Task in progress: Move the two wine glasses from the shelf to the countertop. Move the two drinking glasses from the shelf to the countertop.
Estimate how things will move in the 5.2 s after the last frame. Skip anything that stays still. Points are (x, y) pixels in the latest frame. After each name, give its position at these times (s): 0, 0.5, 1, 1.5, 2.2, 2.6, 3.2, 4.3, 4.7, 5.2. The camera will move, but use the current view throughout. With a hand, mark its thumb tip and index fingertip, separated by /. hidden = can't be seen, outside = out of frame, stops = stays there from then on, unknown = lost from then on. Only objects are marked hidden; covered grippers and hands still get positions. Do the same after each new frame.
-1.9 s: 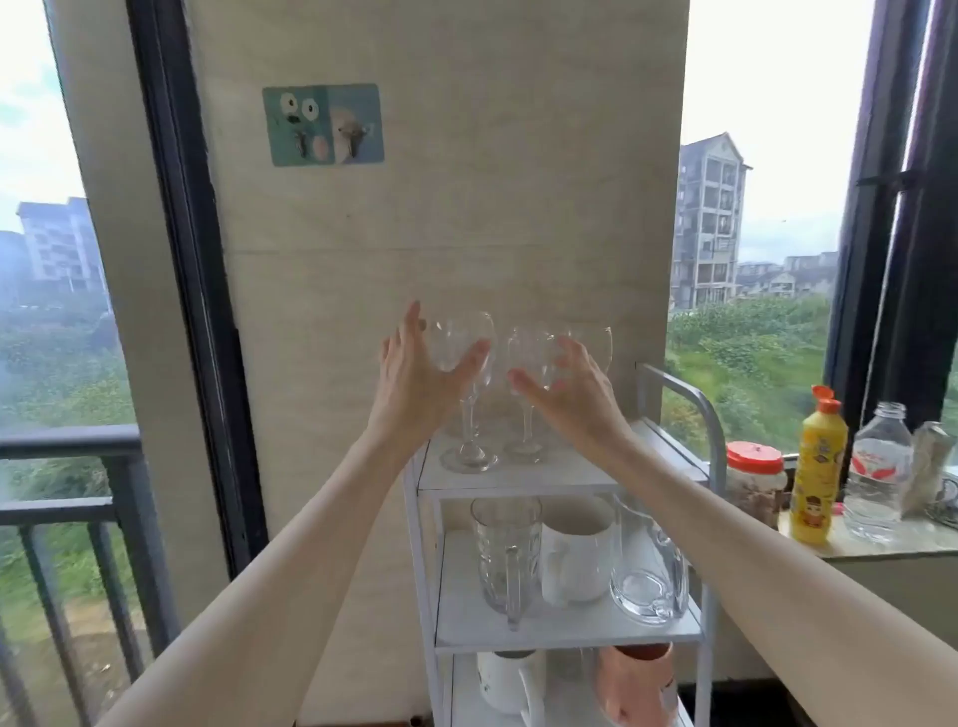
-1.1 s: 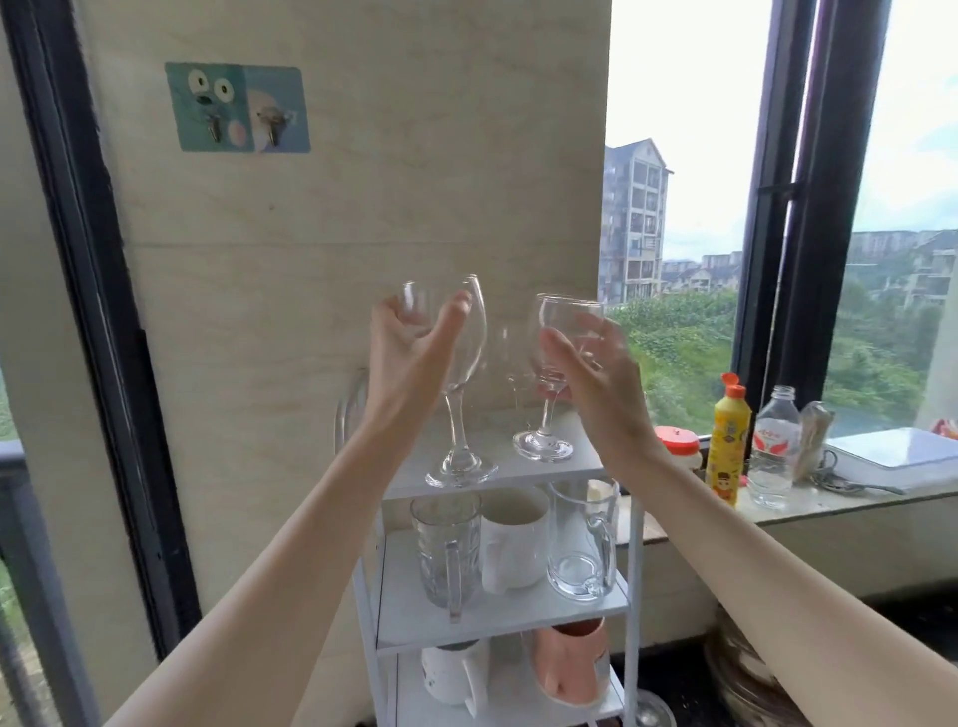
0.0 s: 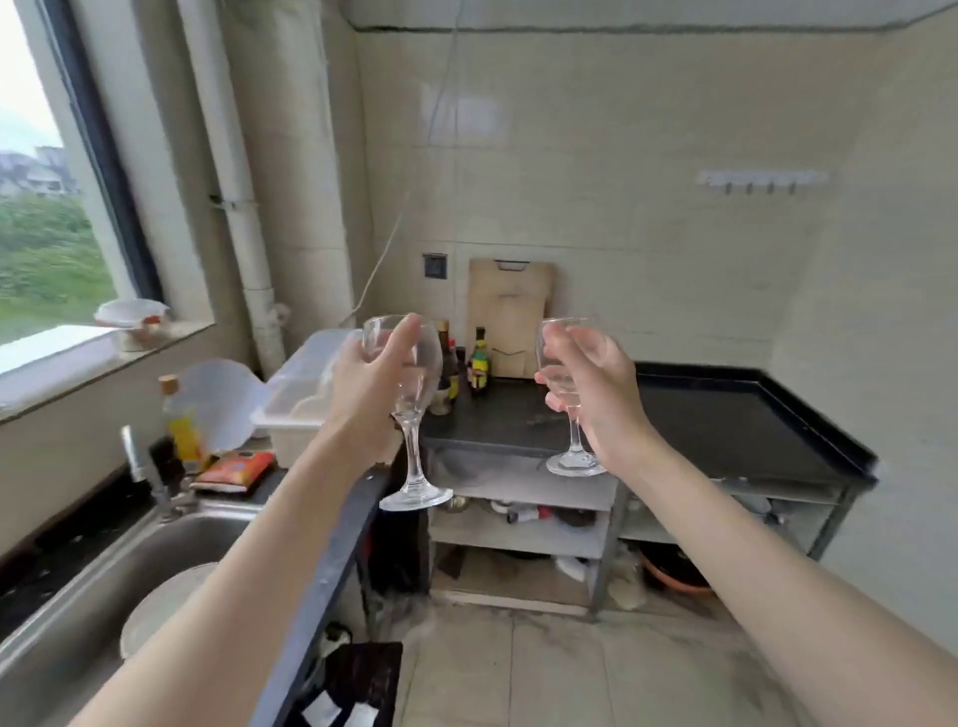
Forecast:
large wine glass: (407, 399) (536, 322) (604, 319) (627, 332) (629, 345) (629, 348) (631, 347) (668, 295) hidden hidden
small wine glass: (570, 390) (650, 328) (686, 329) (690, 331) (660, 350) (648, 356) (644, 359) (679, 296) hidden hidden
left hand: (426, 322)/(434, 351) (547, 277)/(540, 293) (612, 287)/(600, 302) (637, 309)/(626, 318) (638, 339)/(620, 335) (637, 348)/(622, 339) (637, 348)/(620, 339) (585, 285)/(574, 267) (563, 384)/(536, 361) (554, 646)/(489, 654)
right hand: (543, 328)/(551, 332) (638, 282)/(647, 295) (678, 299)/(680, 308) (681, 310)/(684, 315) (654, 340)/(660, 338) (642, 351)/(648, 347) (638, 355)/(645, 351) (603, 284)/(594, 264) (571, 358)/(545, 329) (530, 532)/(468, 490)

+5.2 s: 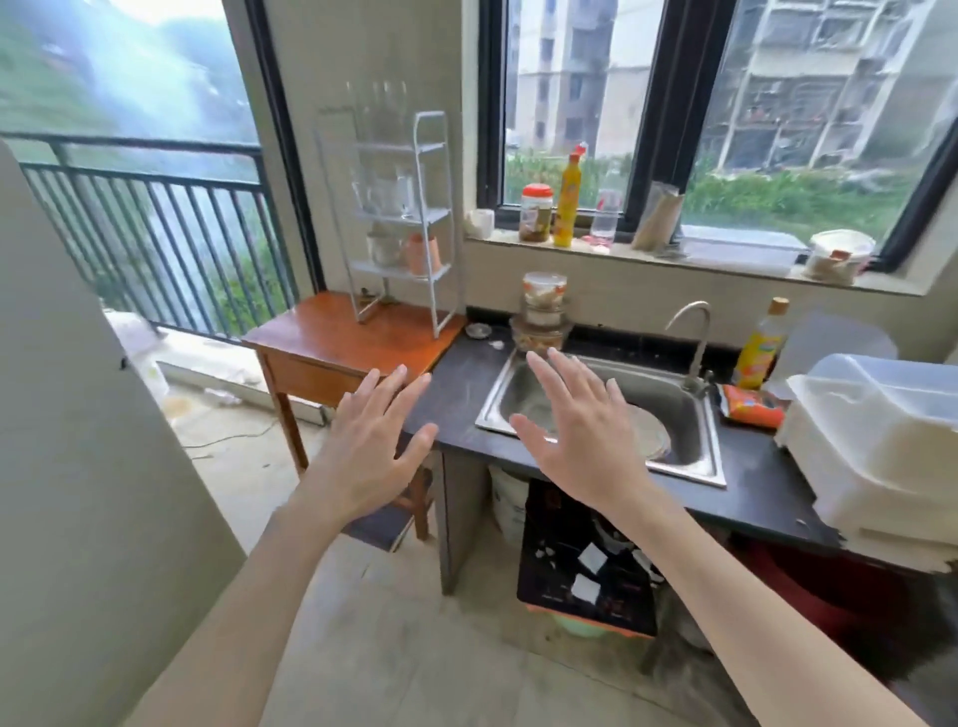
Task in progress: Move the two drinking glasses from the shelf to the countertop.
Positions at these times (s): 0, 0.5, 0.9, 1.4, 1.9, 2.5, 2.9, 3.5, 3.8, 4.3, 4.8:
grid-patterned glass mug: hidden (365, 190) (365, 190) (365, 190) (365, 190) (362, 185) (339, 192) (380, 250) (458, 297) (748, 524) outside
smooth flared glass mug: hidden (411, 190) (411, 190) (411, 190) (411, 190) (408, 186) (387, 195) (413, 269) (482, 342) outside hidden
left hand: (429, 420)/(424, 369) (347, 292)/(342, 262) (309, 263)/(307, 241) (316, 225)/(317, 209) (354, 192)/(353, 187) (354, 181)/(355, 188) (328, 189)/(325, 191) (365, 242)/(352, 241) (442, 283)/(427, 283) (717, 464)/(683, 459) outside
right hand: (512, 415)/(530, 351) (401, 289)/(411, 249) (356, 254)/(365, 224) (363, 217)/(377, 195) (388, 188)/(408, 188) (404, 175)/(394, 188) (386, 185)/(377, 199) (410, 262)/(395, 272) (481, 334)/(457, 347) outside unknown

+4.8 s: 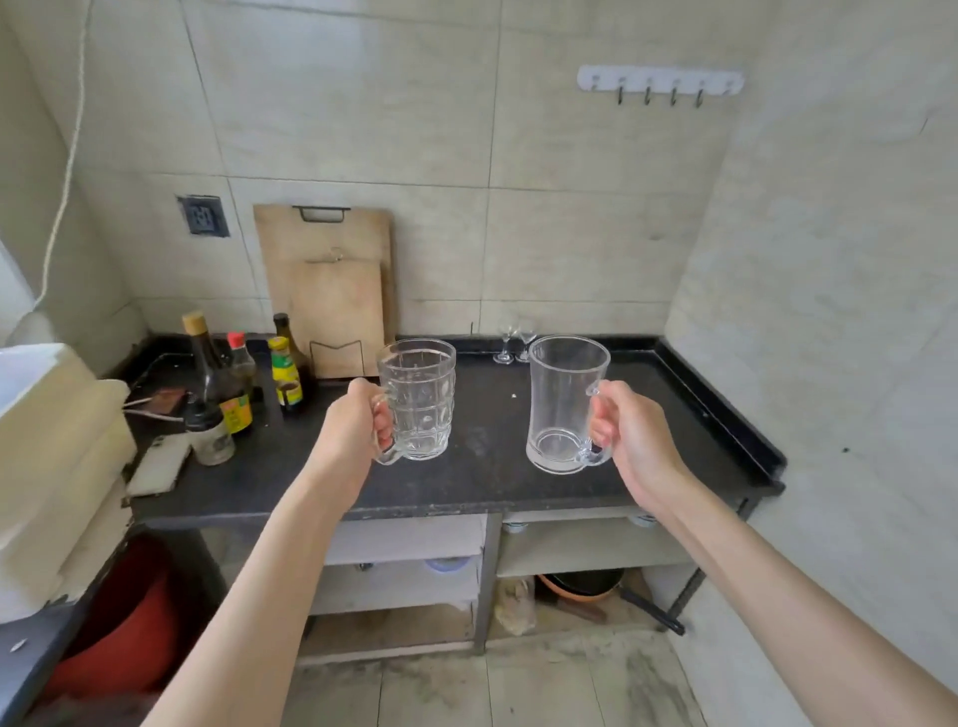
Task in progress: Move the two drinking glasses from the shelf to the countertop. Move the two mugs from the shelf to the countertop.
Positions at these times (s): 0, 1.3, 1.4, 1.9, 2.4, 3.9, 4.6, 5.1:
grid-patterned glass mug: (418, 399) (563, 329) (562, 331) (560, 328) (556, 330) hidden hidden hidden
smooth flared glass mug: (564, 405) (604, 328) (600, 325) (589, 320) (582, 323) hidden hidden hidden
left hand: (374, 404)/(369, 413) (556, 345)/(565, 347) (558, 347)/(563, 350) (560, 343)/(562, 350) (554, 346)/(555, 350) outside unknown
right hand: (594, 392)/(610, 418) (606, 337)/(598, 338) (603, 339)/(606, 339) (588, 343)/(590, 337) (583, 343)/(582, 343) outside/(196, 717) unknown

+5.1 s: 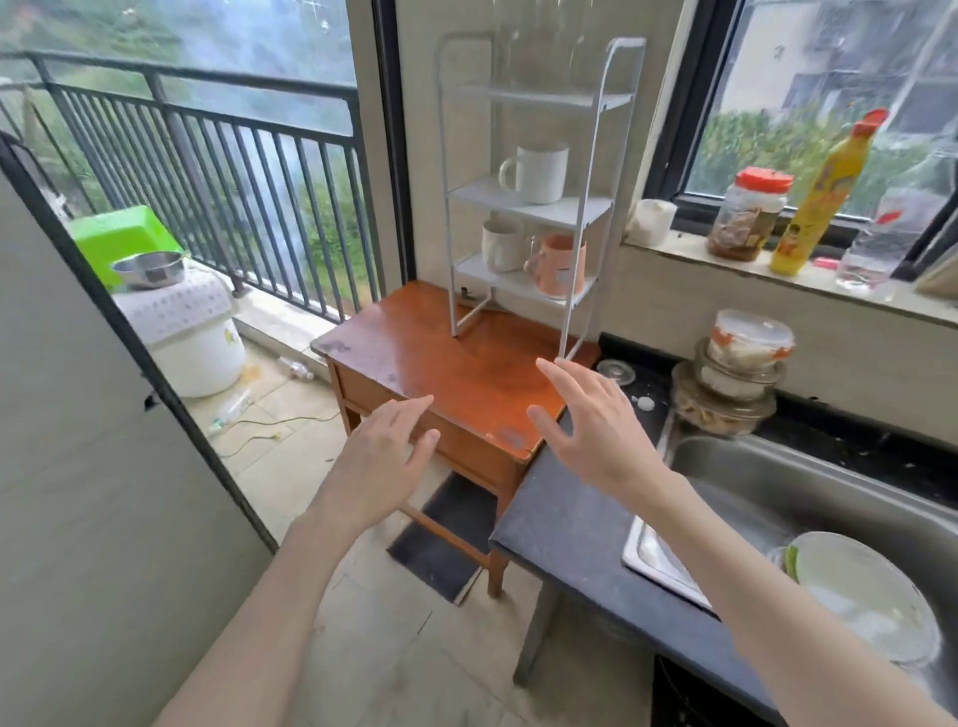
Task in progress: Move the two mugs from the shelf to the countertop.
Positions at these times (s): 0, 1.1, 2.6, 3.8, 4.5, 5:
small white mug: (503, 246) (503, 246) (480, 267) hidden hidden hidden
salmon-pink mug: (558, 265) (558, 265) (541, 308) hidden hidden hidden
left hand: (434, 427)/(433, 390) (478, 255)/(481, 253) (464, 267)/(463, 280) unknown
right hand: (529, 406)/(538, 354) (520, 266)/(526, 257) (542, 307)/(535, 310) unknown

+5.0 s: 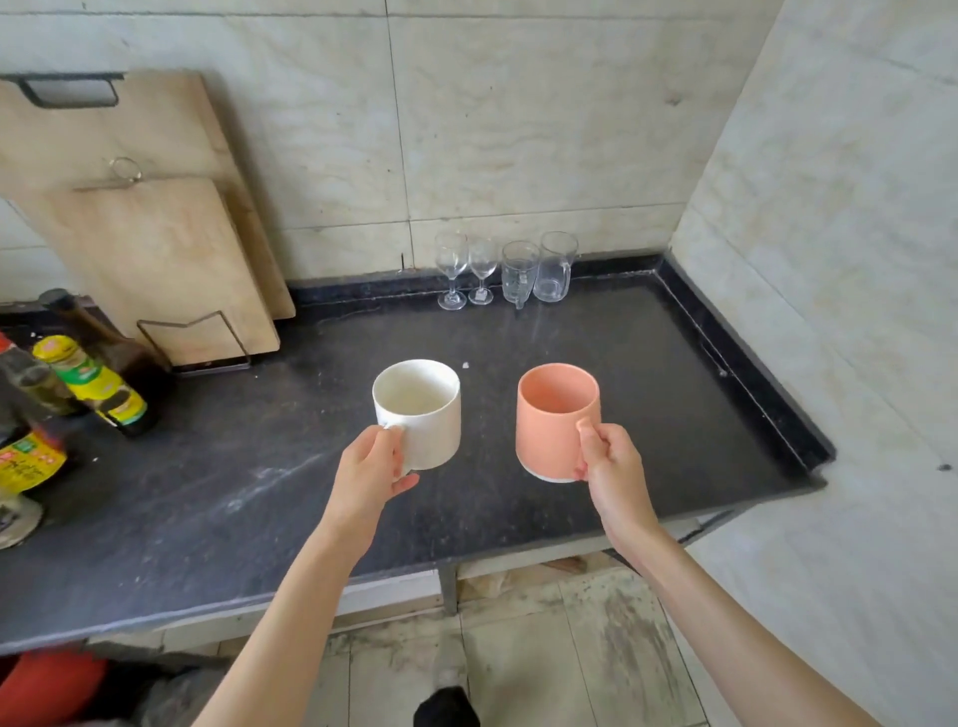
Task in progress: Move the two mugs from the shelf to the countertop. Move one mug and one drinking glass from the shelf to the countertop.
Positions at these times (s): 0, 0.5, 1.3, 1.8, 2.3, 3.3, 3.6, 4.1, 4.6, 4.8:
small white mug: (418, 414) (439, 327) (444, 298) (442, 302) stops
salmon-pink mug: (557, 421) (507, 320) (493, 301) stops
left hand: (392, 429)/(398, 452) (424, 341)/(432, 350) (442, 314)/(452, 320) (441, 319)/(449, 324) (431, 319)/(413, 316) outside/(88, 705) unknown
right hand: (585, 420)/(579, 434) (523, 316)/(520, 326) (503, 304)/(501, 319) (504, 312)/(500, 321) (507, 322)/(515, 321) (254, 632)/(172, 574) unknown

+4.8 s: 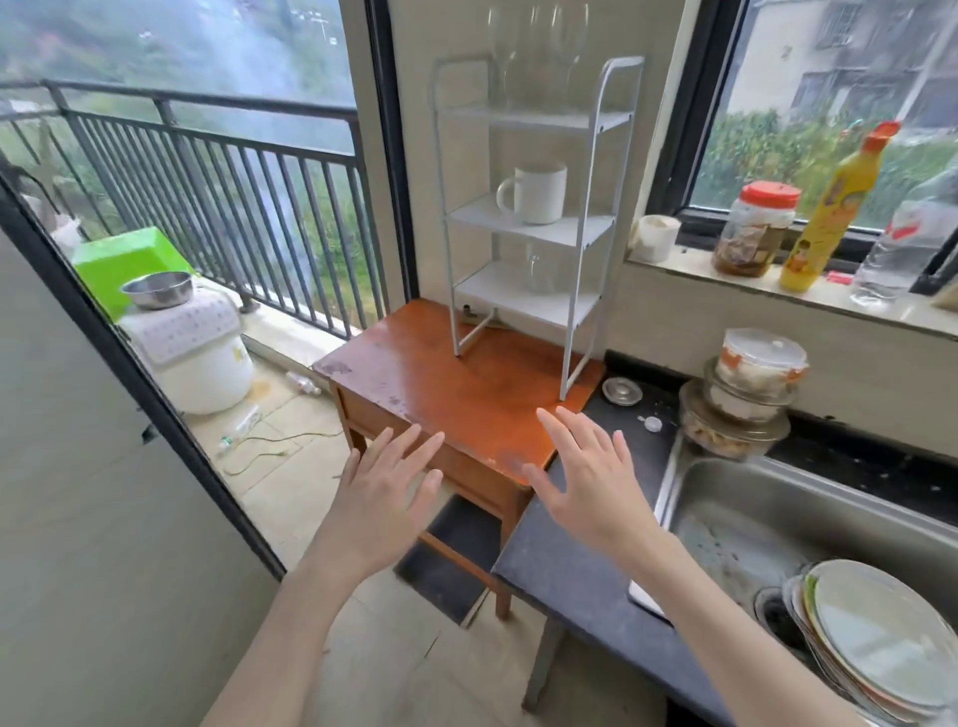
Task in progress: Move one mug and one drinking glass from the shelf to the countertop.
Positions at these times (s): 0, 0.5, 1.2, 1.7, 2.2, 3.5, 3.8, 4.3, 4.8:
large white mug: (539, 193) (539, 193) (539, 193) (533, 187) (507, 208) hidden hidden hidden hidden
ribbed glass cup: (542, 270) (542, 270) (542, 270) (529, 271) (515, 288) hidden hidden hidden hidden
left hand: (432, 467)/(442, 425) (412, 295)/(424, 278) (496, 198)/(501, 180) (508, 183)/(510, 201) (479, 200)/(472, 216) unknown
right hand: (526, 460)/(539, 403) (480, 315)/(502, 287) (527, 281)/(537, 265) (524, 266)/(523, 280) (517, 295)/(502, 305) unknown

